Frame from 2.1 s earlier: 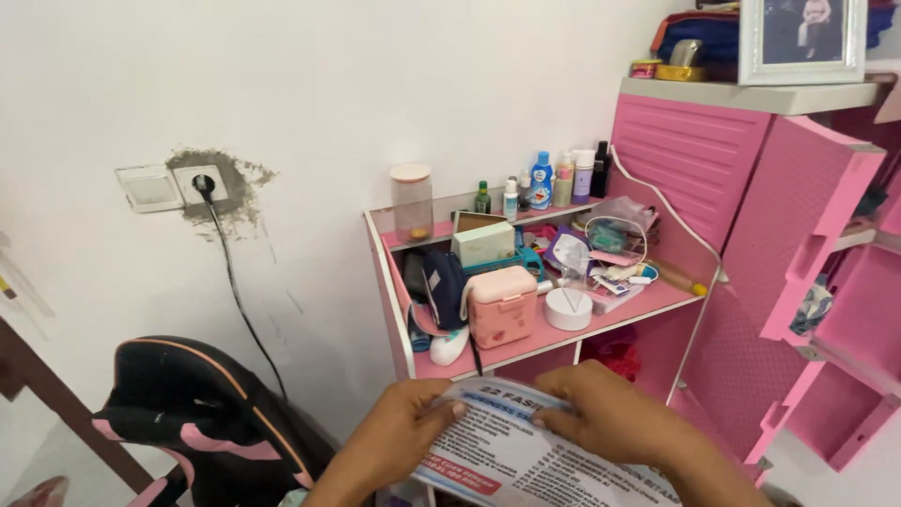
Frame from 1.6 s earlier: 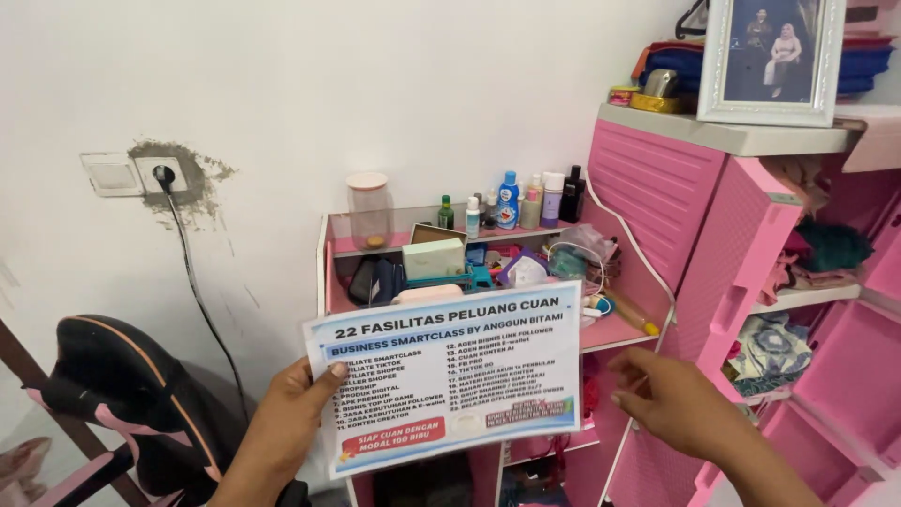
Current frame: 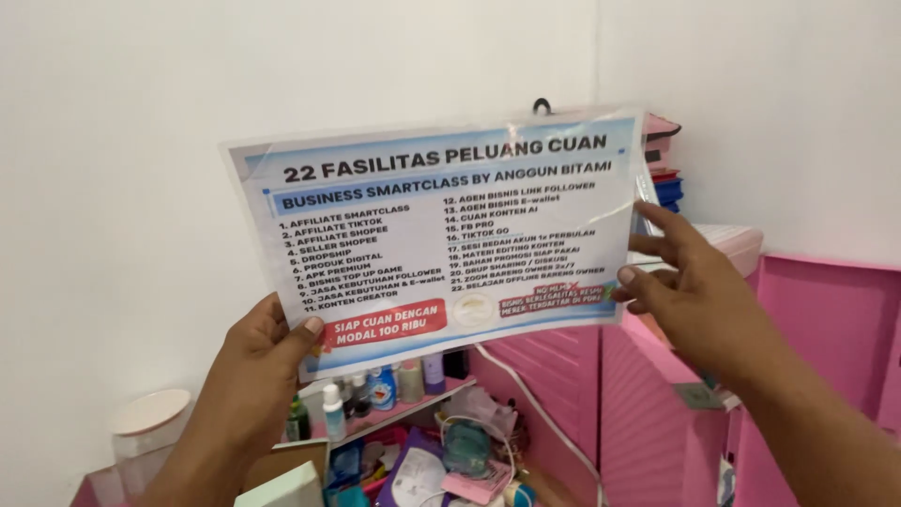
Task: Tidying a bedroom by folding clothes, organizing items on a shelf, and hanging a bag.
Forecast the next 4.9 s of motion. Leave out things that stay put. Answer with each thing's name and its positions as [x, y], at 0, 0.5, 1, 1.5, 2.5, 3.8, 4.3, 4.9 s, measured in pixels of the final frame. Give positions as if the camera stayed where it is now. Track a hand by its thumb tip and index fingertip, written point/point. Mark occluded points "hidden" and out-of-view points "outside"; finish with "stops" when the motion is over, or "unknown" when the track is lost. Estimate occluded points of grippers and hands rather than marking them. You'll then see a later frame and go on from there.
laminated printed poster: [450, 242] [463, 257] [488, 236] [496, 210] [462, 379] [487, 386] stops
pink woven cabinet door: [664, 422] [664, 422] [664, 422] [664, 422] [664, 422] [664, 422] outside outside
left hand: [318, 314]/[331, 305] [343, 334]/[359, 314] [346, 334]/[338, 296] [339, 290]/[342, 275] [326, 362]/[307, 329] [778, 384]/[771, 290] outside outside
right hand: [619, 267]/[639, 209] [616, 299]/[650, 241] [647, 230]/[654, 208] [655, 176]/[646, 189] [579, 343]/[591, 322] outside unknown

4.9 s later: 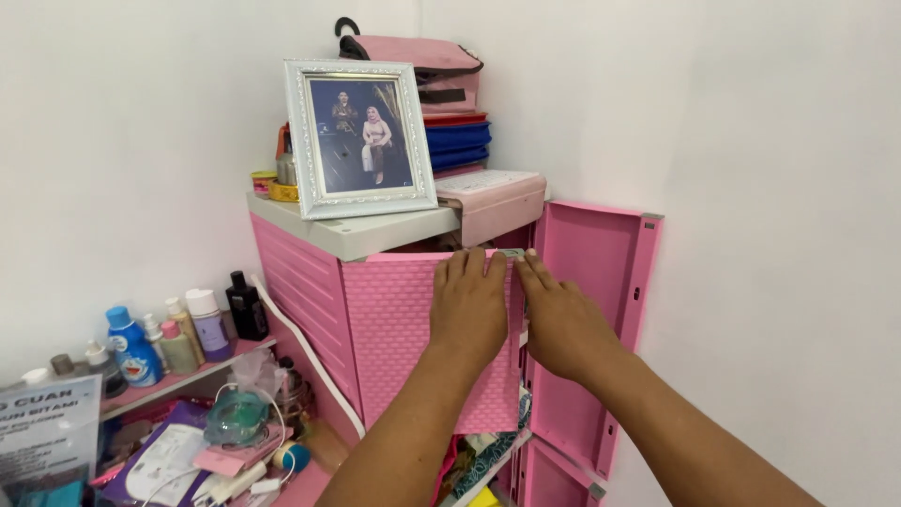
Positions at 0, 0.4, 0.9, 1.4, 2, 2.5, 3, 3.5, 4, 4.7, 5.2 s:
pink woven cabinet door: [429, 352] [432, 348] [435, 334] [423, 322] [432, 317] [428, 314] [424, 318] [433, 307] stops
pink woven cabinet door: [594, 303] [594, 303] [594, 303] [594, 303] [594, 303] [594, 303] [594, 303] [553, 293] [514, 282] stops
pink keyboard case with flap: [493, 197] [493, 197] [495, 189] [503, 184] [511, 188] [503, 195] [492, 199] [498, 176] [494, 182] [504, 206] [504, 206]
left hand: [495, 295]/[499, 257] [487, 286]/[498, 260] [480, 274]/[484, 248] [457, 252]/[457, 227] [459, 255]/[458, 228] [460, 272]/[452, 235] [477, 290]/[468, 237] [483, 241]/[487, 178] [466, 244]/[471, 197] [438, 390]/[446, 348] outside/[398, 495]
right hand: [541, 329]/[521, 254] [532, 248]/[519, 256] [514, 196]/[511, 209] [499, 190]/[495, 201] [490, 248]/[486, 244] [485, 265]/[471, 241] [532, 267]/[532, 259] [568, 234]/[576, 230] [499, 268]/[478, 226] [478, 394]/[457, 389] [448, 484]/[409, 489]

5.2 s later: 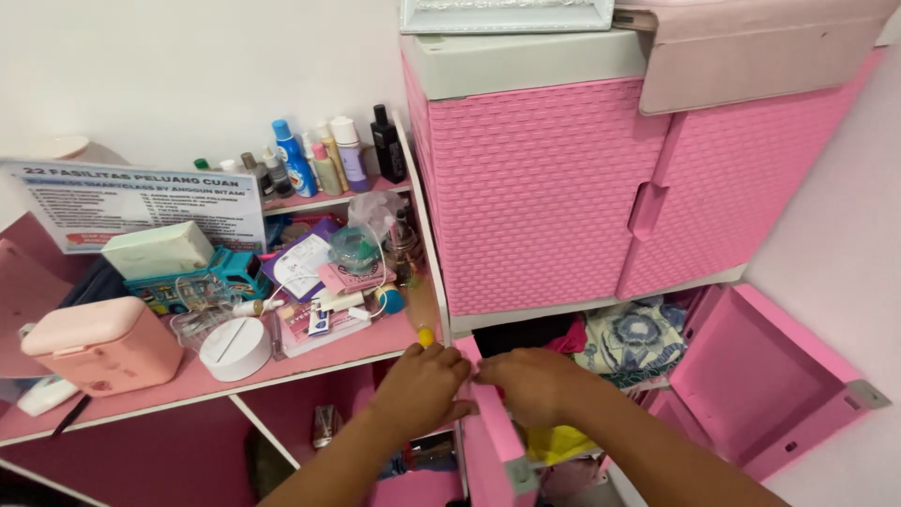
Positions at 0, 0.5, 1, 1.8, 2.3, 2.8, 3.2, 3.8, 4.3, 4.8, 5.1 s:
pink woven cabinet door: [493, 430] [527, 365] [529, 363] [508, 360] [506, 362] [513, 365] [511, 365] [526, 349] stops
left hand: [468, 417]/[465, 377] [517, 371]/[513, 329] [518, 362]/[515, 335] [572, 368]/[570, 332] [569, 372]/[569, 333] [553, 368]/[568, 322] [575, 372]/[571, 340] [578, 323]/[598, 274] [576, 235]/[596, 172] [574, 227]/[595, 159] [603, 329]/[622, 279]
right hand: [515, 395]/[477, 378] [597, 375]/[593, 332] [595, 366]/[588, 329] [590, 358]/[585, 319] [591, 367]/[589, 320] [577, 377]/[597, 328] [622, 340]/[634, 309] [619, 310]/[646, 257] [603, 209]/[687, 123] [647, 219]/[707, 134] [797, 362]/[796, 351]

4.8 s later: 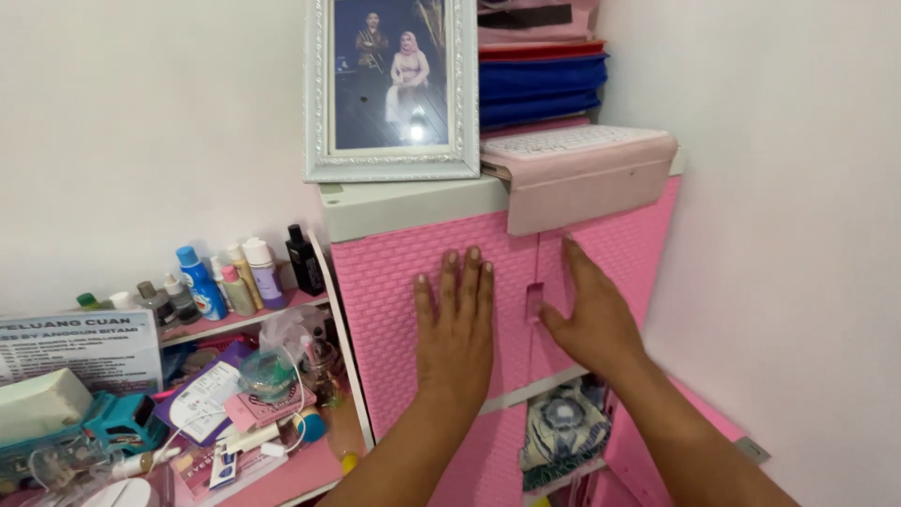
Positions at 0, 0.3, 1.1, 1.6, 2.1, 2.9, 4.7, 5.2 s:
pink woven cabinet door: [697, 437] [663, 450] [578, 406] [579, 408] [577, 404] [573, 405] [563, 403] [563, 403]
left hand: [479, 326]/[487, 265] [524, 419]/[533, 366] [500, 438]/[519, 395] [502, 445]/[533, 408] [505, 451]/[532, 407] [505, 458]/[531, 405] outside outside
right hand: [540, 312]/[572, 239] [692, 423]/[690, 412] [563, 447]/[552, 389] [545, 442]/[566, 389] [558, 453]/[545, 480] [546, 476]/[523, 500] outside outside

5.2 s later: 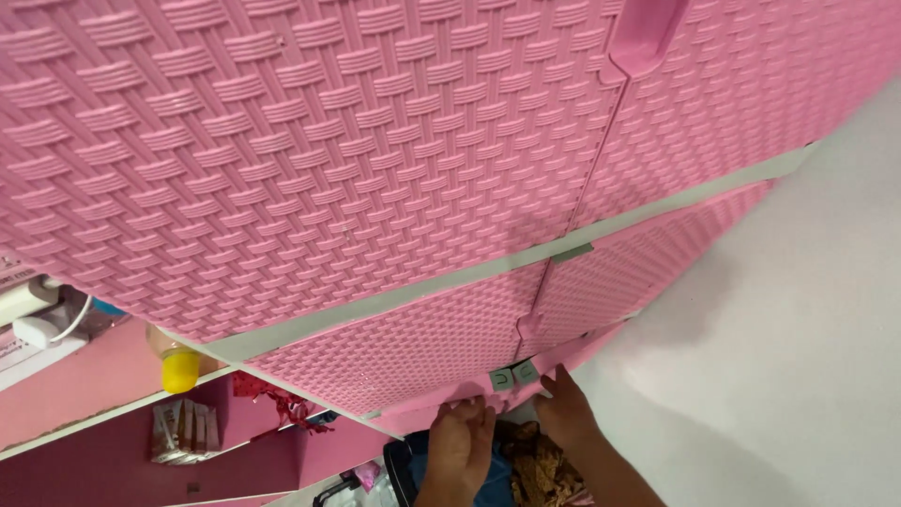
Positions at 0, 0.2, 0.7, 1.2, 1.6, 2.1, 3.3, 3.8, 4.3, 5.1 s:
pink woven cabinet door: [566, 359] [575, 360] [567, 355] [566, 352] [564, 353] [569, 349] [572, 354] [567, 336] stops
left hand: [474, 407]/[460, 394] [472, 403]/[464, 397] [504, 386]/[505, 395] [498, 381]/[500, 383] [498, 384]/[502, 388] [495, 378]/[507, 387] [514, 398]/[514, 372] [401, 498]/[394, 490] outside unknown
right hand: [540, 397]/[556, 362] [520, 416]/[543, 367] [520, 426]/[525, 370] [506, 403]/[521, 364] [509, 425]/[501, 371] [515, 445]/[503, 371] [523, 387]/[513, 355] [428, 415]/[428, 399] outside unknown

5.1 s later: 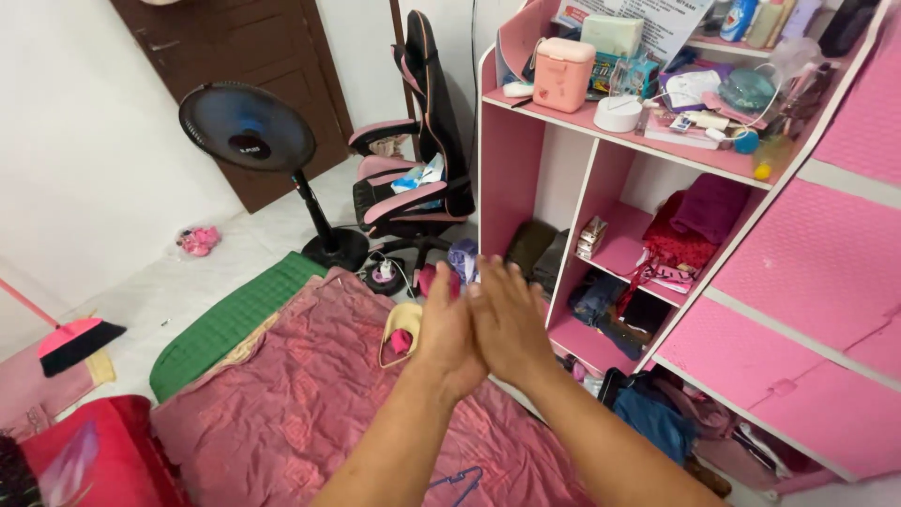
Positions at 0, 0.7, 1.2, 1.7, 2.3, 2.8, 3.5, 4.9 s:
clear plastic water bottle: [529, 353] [529, 353] [529, 353] [529, 353] [529, 353] [529, 353] [516, 340] [513, 193]
small pink sachet: [581, 364] [581, 364] [581, 364] [581, 364] [581, 364] [567, 349] [536, 375] hidden
left hand: [443, 265]/[507, 267] [557, 237]/[546, 242] [567, 266]/[554, 258] [555, 313]/[548, 306] [510, 354]/[501, 353] [513, 362]/[509, 375] [502, 352]/[485, 354] [528, 220]/[507, 211]
right hand: [477, 289]/[480, 261] [622, 262]/[643, 253] [622, 281]/[640, 265] [592, 358]/[601, 355] [568, 402]/[577, 405] [563, 361]/[568, 361] [535, 352]/[540, 346] [513, 248]/[520, 233]

